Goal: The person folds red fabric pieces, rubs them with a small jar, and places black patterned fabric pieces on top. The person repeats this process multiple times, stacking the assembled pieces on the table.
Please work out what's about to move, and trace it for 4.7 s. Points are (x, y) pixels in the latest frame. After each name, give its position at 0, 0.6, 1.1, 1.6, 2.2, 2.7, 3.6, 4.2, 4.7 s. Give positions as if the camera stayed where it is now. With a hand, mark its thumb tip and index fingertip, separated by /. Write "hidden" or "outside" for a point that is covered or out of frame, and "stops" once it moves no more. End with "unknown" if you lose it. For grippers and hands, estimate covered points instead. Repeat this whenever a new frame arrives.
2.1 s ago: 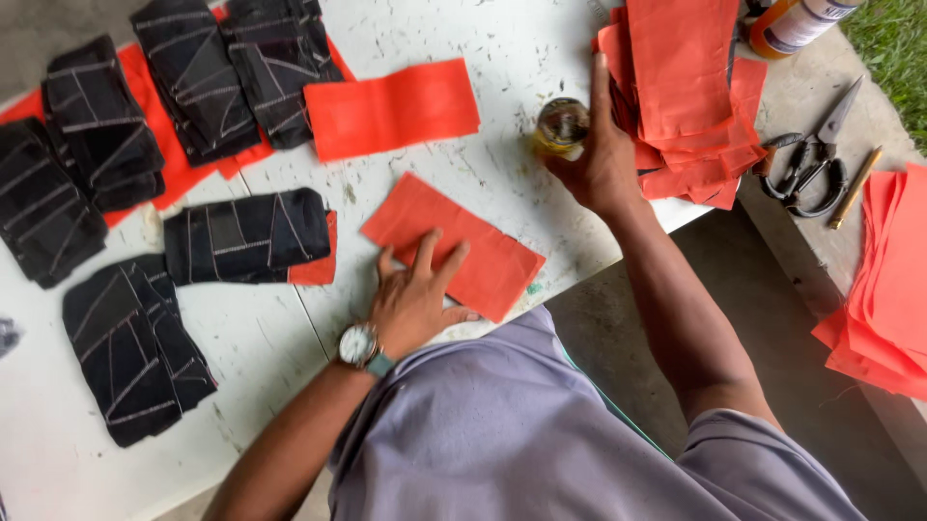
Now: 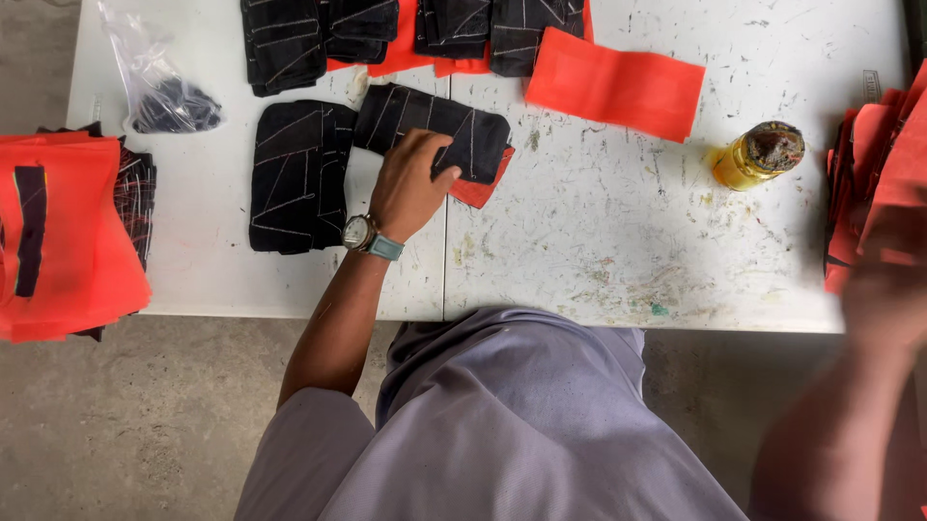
red-backed assembled fabric piece: (904, 166) outside stops
black patterned fabric piece: (432, 132) (425, 129) (352, 45) (482, 83) (590, 152) (591, 240) stops
red fabric rectangle: (614, 84) (614, 84) (614, 84) (614, 84) (614, 84) (614, 84) (634, 93) (619, 106) (621, 106)
left hand: (456, 173)/(447, 141) (466, 176)/(460, 144) (310, 17)/(312, 30) (421, 26)/(434, 48) (574, 118)/(569, 128) (614, 175)/(610, 159) (522, 92)/(532, 91) (542, 109)/(546, 97) (540, 121)/(544, 117)
right hand: (806, 220)/(805, 226) (482, 237)/(477, 186) (474, 220)/(483, 183) (521, 226)/(539, 181) (618, 207)/(636, 169) (686, 208)/(694, 192) (563, 97)/(567, 85) (541, 147)/(554, 125) (546, 152)/(557, 125)

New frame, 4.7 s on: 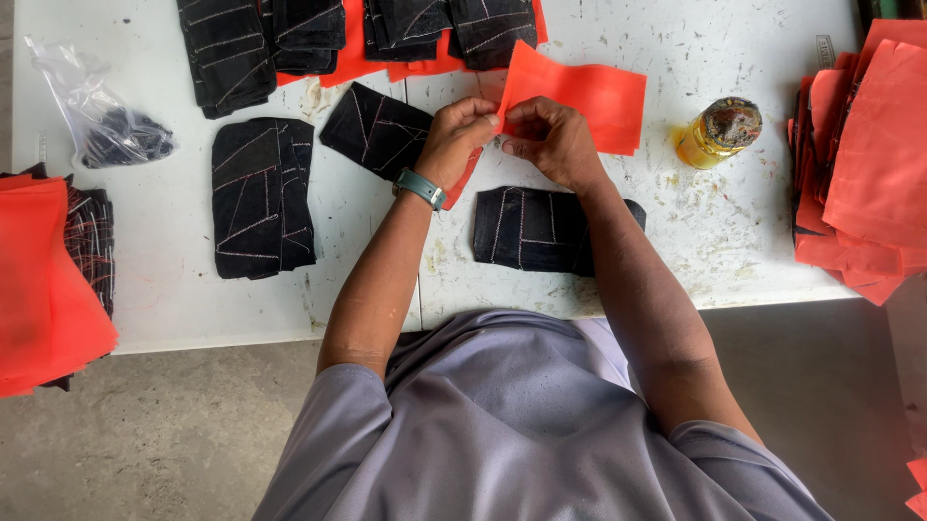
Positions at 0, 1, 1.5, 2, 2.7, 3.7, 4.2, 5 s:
red fabric rectangle: (575, 97) (581, 100) (581, 101) (580, 97) (578, 98) (581, 97) (585, 99) (715, 64)
left hand: (495, 117)/(499, 113) (497, 119)/(506, 114) (502, 121)/(507, 116) (497, 116)/(505, 114) (496, 113)/(504, 112) (511, 117)/(513, 104) (525, 107)/(527, 98) (519, 119)/(532, 88)
right hand: (502, 147)/(511, 120) (514, 128)/(515, 123) (516, 126)/(516, 122) (515, 134)/(513, 125) (506, 135)/(520, 122) (573, 86)/(571, 94) (601, 71)/(598, 78) outside/(905, 36)

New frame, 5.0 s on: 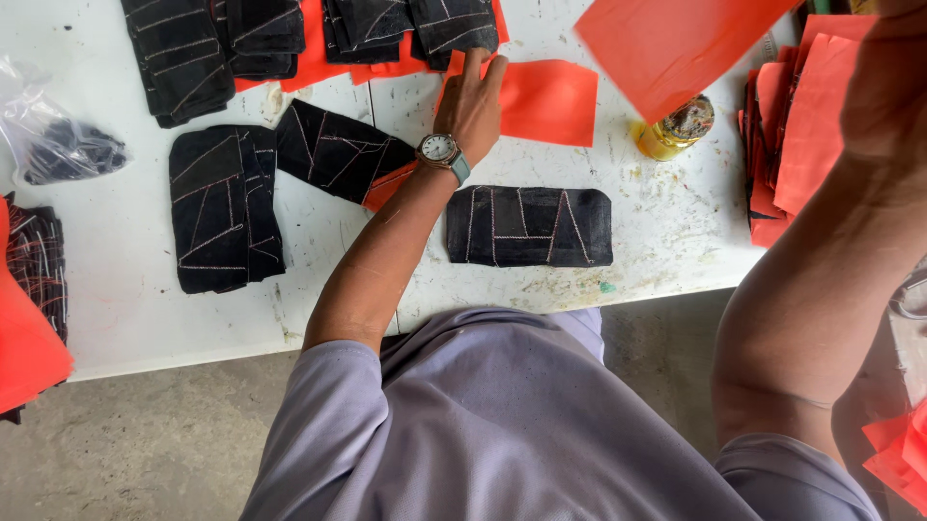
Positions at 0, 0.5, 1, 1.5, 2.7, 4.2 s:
red fabric rectangle: (681, 36) (625, 65) (530, 191) (522, 203) (517, 210) (519, 211)
thin stack of red fabric rectangles: (530, 100) (496, 101) stops
left hand: (484, 99)/(495, 66) (534, 143)/(569, 118) (460, 215)/(446, 194) (450, 231)/(429, 199) (445, 243)/(425, 209) (482, 271)/(510, 237)
right hand: outside/(866, 3) (835, 4)/(813, 7) (602, 218)/(622, 194) (592, 227)/(618, 197) (584, 236)/(615, 199) (570, 277)/(525, 239)

